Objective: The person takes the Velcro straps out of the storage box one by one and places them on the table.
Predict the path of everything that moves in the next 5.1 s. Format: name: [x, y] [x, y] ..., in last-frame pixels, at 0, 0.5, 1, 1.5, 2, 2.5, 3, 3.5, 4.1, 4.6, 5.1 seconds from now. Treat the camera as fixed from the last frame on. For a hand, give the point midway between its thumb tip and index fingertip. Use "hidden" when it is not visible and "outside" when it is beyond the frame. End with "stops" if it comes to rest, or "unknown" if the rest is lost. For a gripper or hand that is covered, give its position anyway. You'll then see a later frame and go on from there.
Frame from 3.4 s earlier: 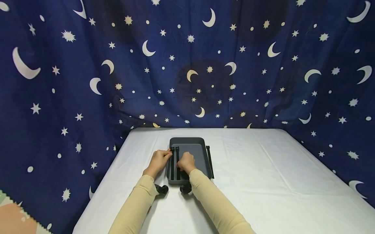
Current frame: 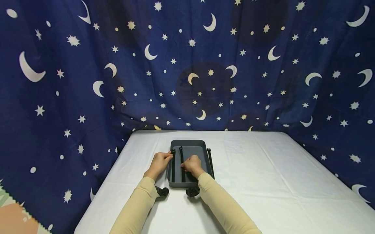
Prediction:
black Velcro strap: [182, 164] [183, 162] [184, 161] [187, 159] [189, 157] [191, 156] [194, 155] [197, 155] [203, 154] [205, 155] [210, 155]
right hand: [188, 167] [188, 165] [189, 162] [191, 160] [194, 158] [196, 157] [198, 156] [202, 156] [208, 155] [210, 155] [215, 155]

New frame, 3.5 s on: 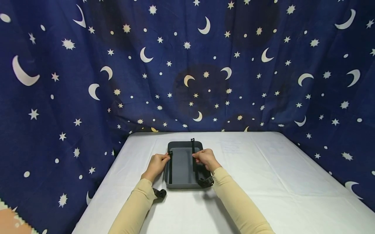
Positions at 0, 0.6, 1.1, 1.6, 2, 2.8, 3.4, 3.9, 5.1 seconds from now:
black Velcro strap: [194, 155] [200, 155] [202, 155] [207, 156] [209, 157] [213, 159] [214, 161] [214, 163] [215, 165]
right hand: [199, 156] [205, 156] [207, 156] [212, 156] [215, 158] [219, 160] [219, 163] [220, 165] [221, 166]

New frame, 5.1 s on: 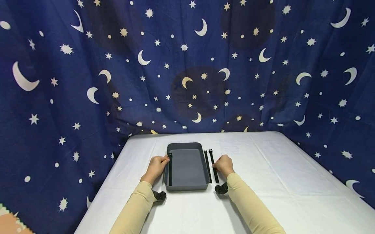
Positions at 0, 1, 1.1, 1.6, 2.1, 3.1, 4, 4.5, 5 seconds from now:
right hand: [221, 167] [208, 156] [207, 156] [200, 158] [193, 161] [181, 168] [177, 172] [176, 172] [174, 174]

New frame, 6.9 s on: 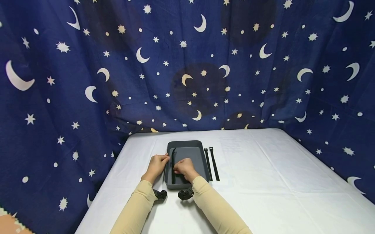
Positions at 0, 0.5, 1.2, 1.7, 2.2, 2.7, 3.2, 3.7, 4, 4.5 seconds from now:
black Velcro strap: [173, 166] [174, 165] [176, 162] [180, 159] [184, 157] [189, 155] [196, 155] [200, 155] [204, 155] [208, 156]
right hand: [180, 169] [181, 167] [184, 164] [187, 161] [191, 159] [196, 156] [203, 156] [208, 155] [211, 155] [215, 156]

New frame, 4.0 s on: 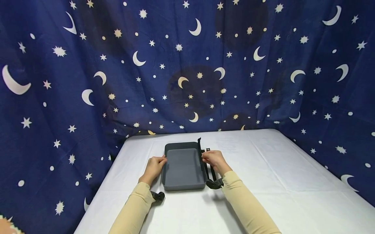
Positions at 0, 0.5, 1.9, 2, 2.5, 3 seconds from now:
black Velcro strap: [200, 156] [205, 157] [214, 160] stops
right hand: [208, 156] [212, 156] [221, 163] [222, 163] [223, 164] [223, 166]

